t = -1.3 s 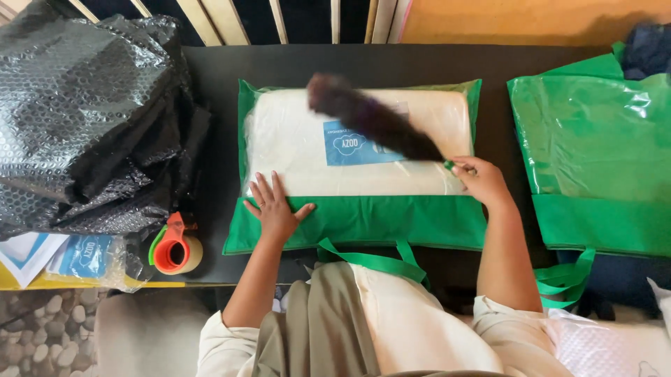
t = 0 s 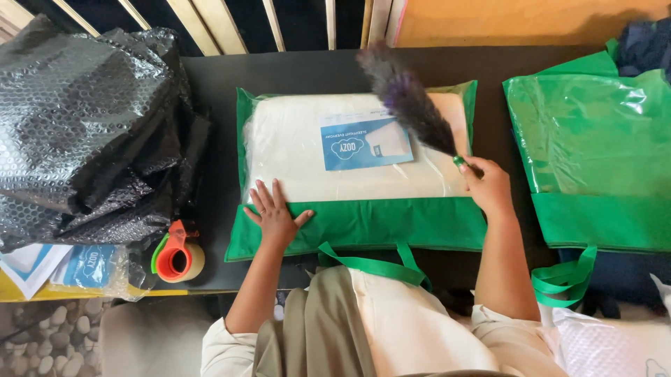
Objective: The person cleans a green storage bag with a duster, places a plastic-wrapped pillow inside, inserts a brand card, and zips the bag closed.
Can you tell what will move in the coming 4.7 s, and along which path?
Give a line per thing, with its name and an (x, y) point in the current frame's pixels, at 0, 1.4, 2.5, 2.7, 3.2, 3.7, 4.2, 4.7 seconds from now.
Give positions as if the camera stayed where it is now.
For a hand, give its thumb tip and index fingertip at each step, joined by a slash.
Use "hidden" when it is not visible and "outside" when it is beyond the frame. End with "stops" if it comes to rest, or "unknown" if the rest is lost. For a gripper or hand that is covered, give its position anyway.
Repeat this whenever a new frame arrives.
green storage bag with pillow: (354, 171) (354, 171) (360, 174) (372, 199) (359, 187) (357, 166) stops
dark feather duster: (419, 113) (491, 144) (514, 155) (514, 155) (512, 158) (511, 161) (496, 99) (329, 130)
left hand: (312, 215)/(274, 181) (310, 210)/(273, 180) (259, 215)/(237, 205) (219, 224)/(215, 215) (204, 153)/(210, 160) (268, 202)/(243, 191) (284, 211)/(248, 196) (317, 240)/(266, 217)
right hand: (458, 169)/(462, 160) (530, 214)/(532, 203) (466, 220)/(477, 208) (541, 215)/(548, 213) (502, 162)/(531, 136) (501, 204)/(520, 202) (489, 193)/(492, 186) (395, 179)/(382, 165)

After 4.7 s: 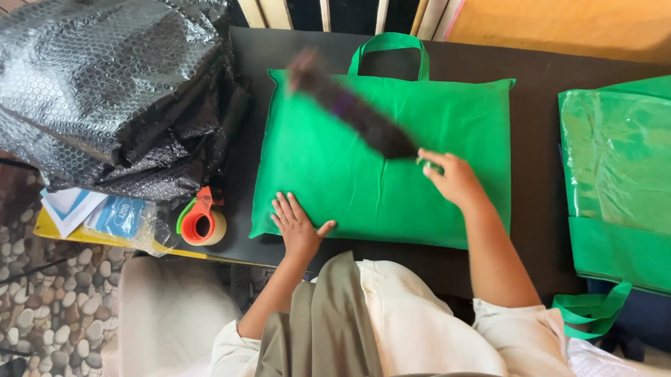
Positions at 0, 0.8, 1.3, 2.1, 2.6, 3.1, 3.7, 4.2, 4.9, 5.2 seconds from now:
dark feather duster: (365, 118) (350, 105) (379, 97) (386, 177) (416, 134) (477, 122) (553, 149) (513, 158) (588, 155) (664, 185)
left hand: (335, 227)/(289, 196) (326, 207)/(286, 178) (323, 203)/(285, 174) stops
right hand: (425, 178)/(414, 162) (411, 163)/(406, 142) (422, 162)/(419, 144) (470, 217)/(460, 201) (486, 202)/(482, 183) (510, 193)/(509, 173) (564, 226)/(567, 209) (541, 243)/(537, 227) (567, 229)/(577, 214) (594, 253)/(630, 238)

